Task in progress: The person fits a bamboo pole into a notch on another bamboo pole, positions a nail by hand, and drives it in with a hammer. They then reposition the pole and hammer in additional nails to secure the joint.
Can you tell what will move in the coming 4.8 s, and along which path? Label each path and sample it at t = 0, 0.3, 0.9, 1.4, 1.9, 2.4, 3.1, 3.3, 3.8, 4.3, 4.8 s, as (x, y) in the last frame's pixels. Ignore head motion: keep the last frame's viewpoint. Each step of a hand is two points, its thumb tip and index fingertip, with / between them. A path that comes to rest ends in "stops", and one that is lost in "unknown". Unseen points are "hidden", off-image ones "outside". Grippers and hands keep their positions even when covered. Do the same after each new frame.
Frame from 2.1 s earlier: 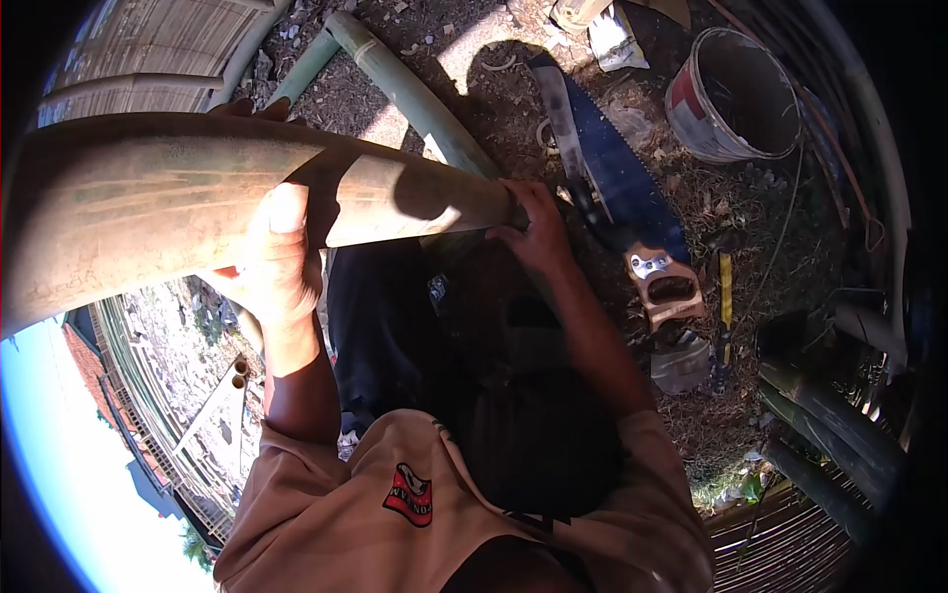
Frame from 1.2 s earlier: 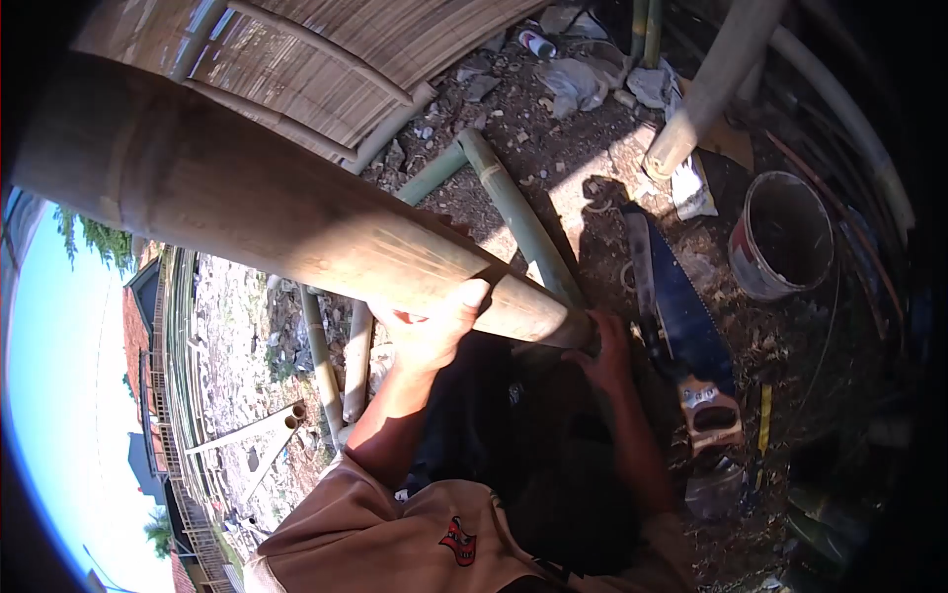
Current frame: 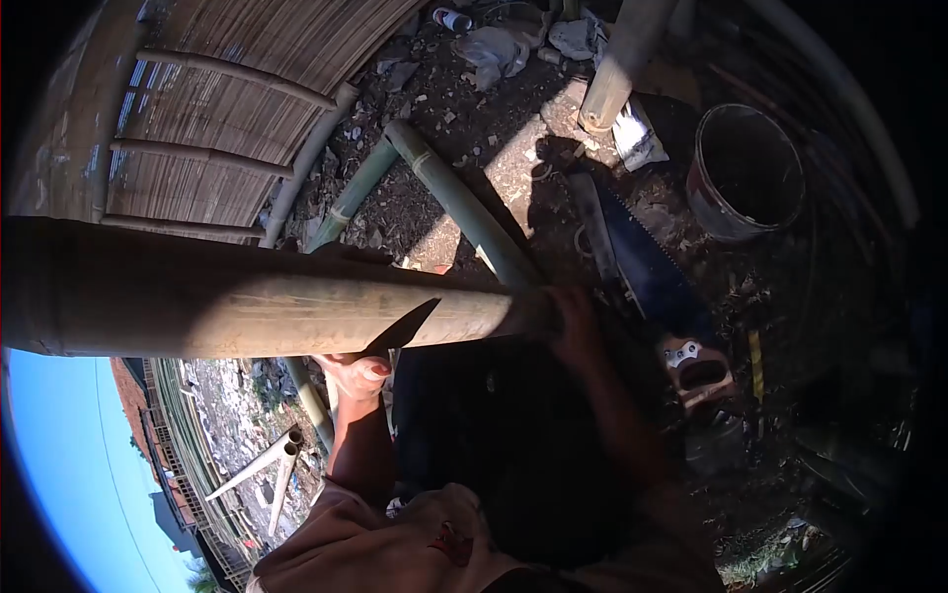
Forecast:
long tan bamboo pole: (252, 296) (322, 316) (368, 328) (372, 334) (352, 310) (343, 310) (317, 252) (318, 240) (304, 270) (335, 312) (363, 314)
left hand: (373, 369)/(310, 290) (346, 348)/(315, 230) (434, 359)/(379, 257) (439, 345)/(375, 256) (441, 334)/(409, 276) (467, 338)/(402, 256) (465, 336)/(429, 269) (464, 337)/(431, 277) (465, 335)/(430, 270) (471, 333)/(411, 250) (471, 341)/(437, 269)
right hand: (532, 336)/(548, 287) (536, 334)/(548, 288) (537, 334)/(546, 285) (532, 337)/(546, 288) (555, 334)/(563, 285) (545, 327)/(548, 289) (546, 331)/(544, 286) (539, 334)/(536, 284) (539, 344)/(546, 280) (608, 309)/(626, 284) (621, 326)/(638, 294)

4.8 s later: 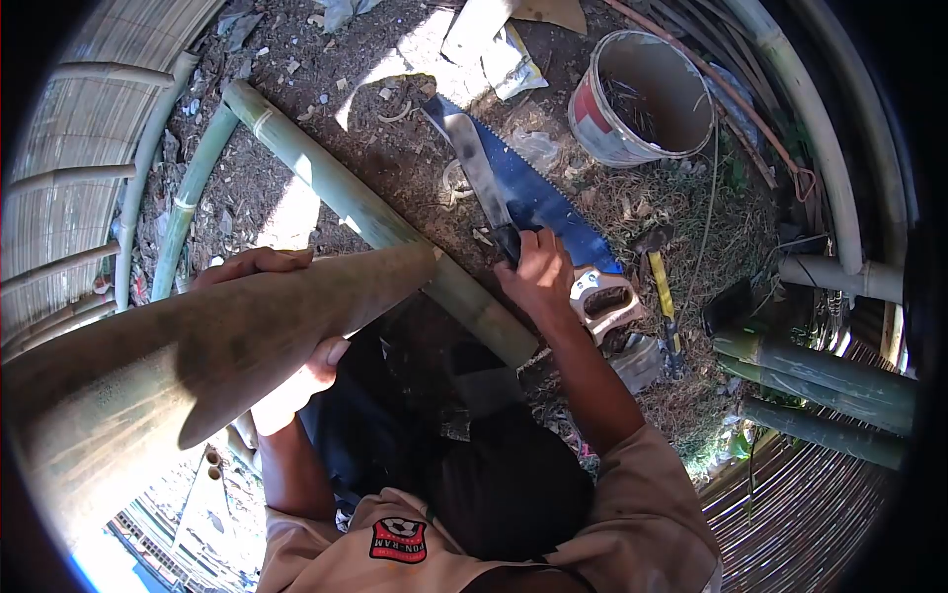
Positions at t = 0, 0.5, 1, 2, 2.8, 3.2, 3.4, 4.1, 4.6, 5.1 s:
long tan bamboo pole: (215, 348) (230, 337) (229, 341) (272, 339) (327, 270) (334, 275) (343, 276) (364, 285) (387, 263) (339, 312)
black-handled machete: (489, 200) (471, 256) stops
left hand: (355, 344)/(290, 259) (352, 349)/(230, 252) (353, 359)/(231, 256) (350, 366)/(220, 264) (371, 375)/(219, 263) (360, 385)/(223, 265) (356, 388)/(223, 265) (295, 359)/(254, 290) (273, 246)/(325, 286) (414, 266)/(423, 260)
right hand: (511, 267)/(527, 230) (511, 305)/(524, 288) (538, 251)/(557, 235) (369, 313)/(378, 236) (515, 82)/(517, 82) (537, 72)/(541, 61) (441, 162)/(445, 140) (437, 236)/(454, 216) (437, 239)/(455, 217) (438, 248)/(447, 239)

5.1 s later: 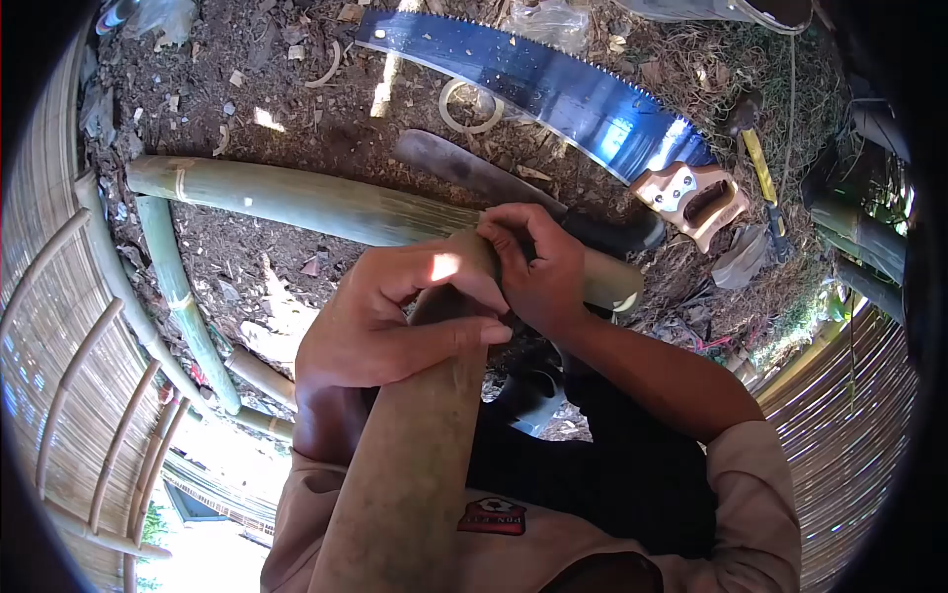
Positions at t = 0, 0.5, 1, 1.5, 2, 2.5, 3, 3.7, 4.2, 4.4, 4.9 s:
long tan bamboo pole: (418, 437) (435, 463) (467, 444) (400, 528) (453, 503) (482, 512) (344, 513) (338, 380) (317, 444) (323, 461) (303, 466)
small metal nail: hidden hidden hidden hidden hidden hidden hidden (326, 223) (278, 245) (271, 256) (261, 255)
left hand: (489, 354)/(500, 342) (463, 392)/(502, 361) outside outside/(349, 559) (502, 556)/(480, 501) (545, 405)/(434, 330) (337, 430)/(195, 302) (384, 317)/(311, 248) (346, 257)/(281, 233) (342, 248)/(282, 227) (277, 252)/(265, 239)
right hand: (488, 232)/(494, 214) (497, 230)/(502, 221) (493, 239)/(497, 229) (418, 280)/(423, 268) (491, 308)/(492, 303) (516, 344)/(511, 364) (165, 381)/(121, 421) (340, 220)/(328, 212) (263, 233)/(251, 230) (264, 244)/(255, 242) (245, 243)/(242, 248)

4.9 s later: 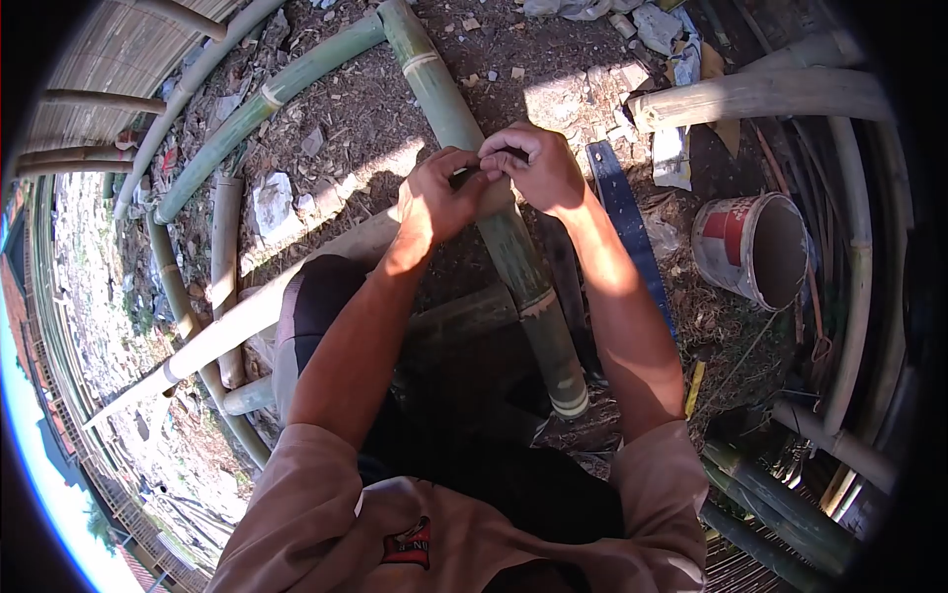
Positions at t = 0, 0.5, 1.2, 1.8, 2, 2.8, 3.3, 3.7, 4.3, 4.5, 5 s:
long tan bamboo pole: (259, 308) (271, 297) (357, 250) (275, 294) (279, 292) (281, 289) (283, 288) stops
yellow-handled hammer: (695, 388) (695, 388) (693, 390) (721, 379) (694, 326) (522, 165) (540, 154) (569, 154) (529, 146) (534, 128) (537, 140)
right hand: (491, 149)/(484, 148) (621, 191)/(631, 168) (690, 406)/(702, 400) (709, 396)/(730, 375) (694, 347)/(705, 314) (559, 221)/(495, 172) (578, 222)/(508, 161) (597, 215)/(552, 153) (558, 209)/(496, 154) (565, 181)/(511, 125) (570, 189)/(522, 132)

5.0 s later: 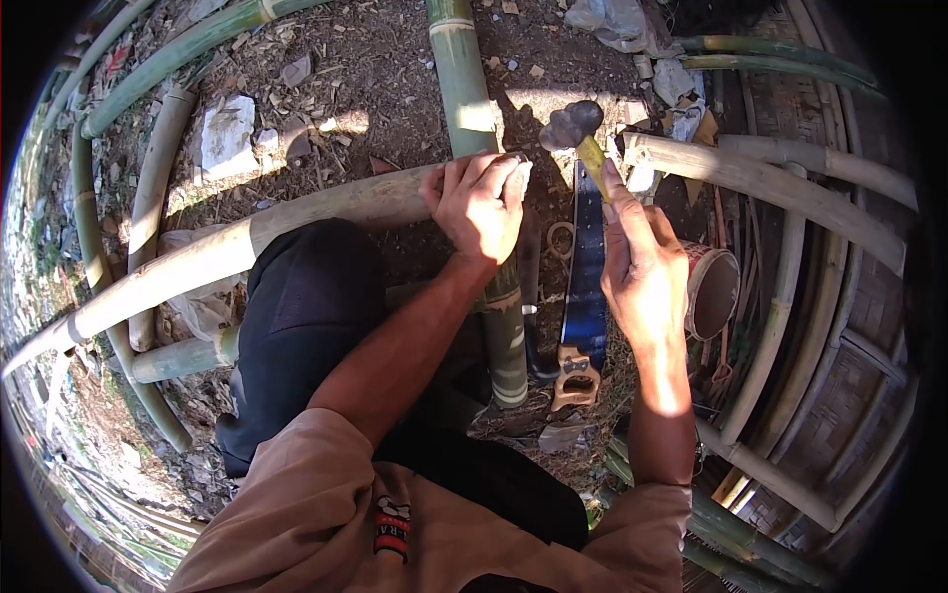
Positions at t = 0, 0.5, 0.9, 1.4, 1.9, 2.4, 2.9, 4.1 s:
yellow-handled hammer: (595, 168) (552, 167) (651, 158) (585, 168) (556, 162) (600, 158) (562, 187) (574, 181)
left hand: (522, 170)/(515, 167) (517, 177)/(514, 170) (522, 165)/(515, 159) (498, 194)/(479, 145) (501, 195)/(483, 146) (503, 200)/(487, 145) stops
right hand: (618, 225)/(609, 166) (600, 234)/(565, 174) (658, 208)/(663, 155) (606, 235)/(591, 171) (598, 232)/(554, 164) (614, 228)/(589, 163) (618, 256)/(566, 198) (613, 245)/(572, 188)

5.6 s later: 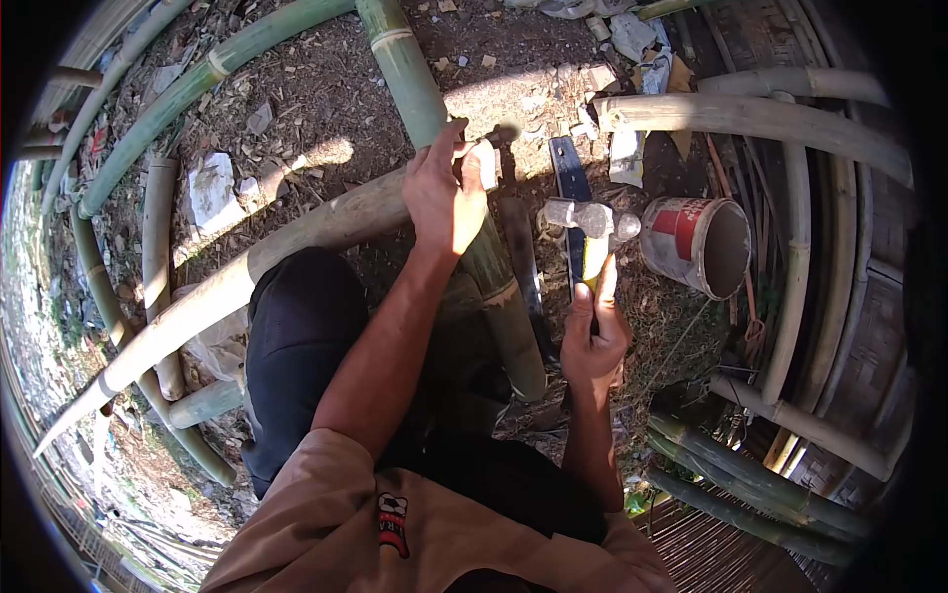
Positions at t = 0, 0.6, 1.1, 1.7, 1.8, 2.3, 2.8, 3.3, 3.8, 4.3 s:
yellow-handled hammer: (595, 259) (611, 266) (611, 250) (608, 234) (607, 230) (526, 181) (532, 173) (557, 168) (510, 147) (569, 141)
left hand: (473, 145)/(469, 135) (476, 155)/(474, 145) (465, 163)/(472, 147) (468, 166)/(480, 152) (470, 167)/(479, 153) (475, 171)/(477, 158) (473, 169)/(474, 159) (427, 196)/(410, 161) (433, 200)/(420, 170) (432, 199)/(417, 155)
right hand: (581, 293)/(606, 261) (596, 294)/(626, 261) (595, 281)/(624, 245) (591, 272)/(620, 232) (590, 268)/(618, 226) (571, 241)/(538, 183) (578, 246)/(537, 182) (576, 216)/(565, 147) (566, 208)/(520, 144) (561, 220)/(555, 135)

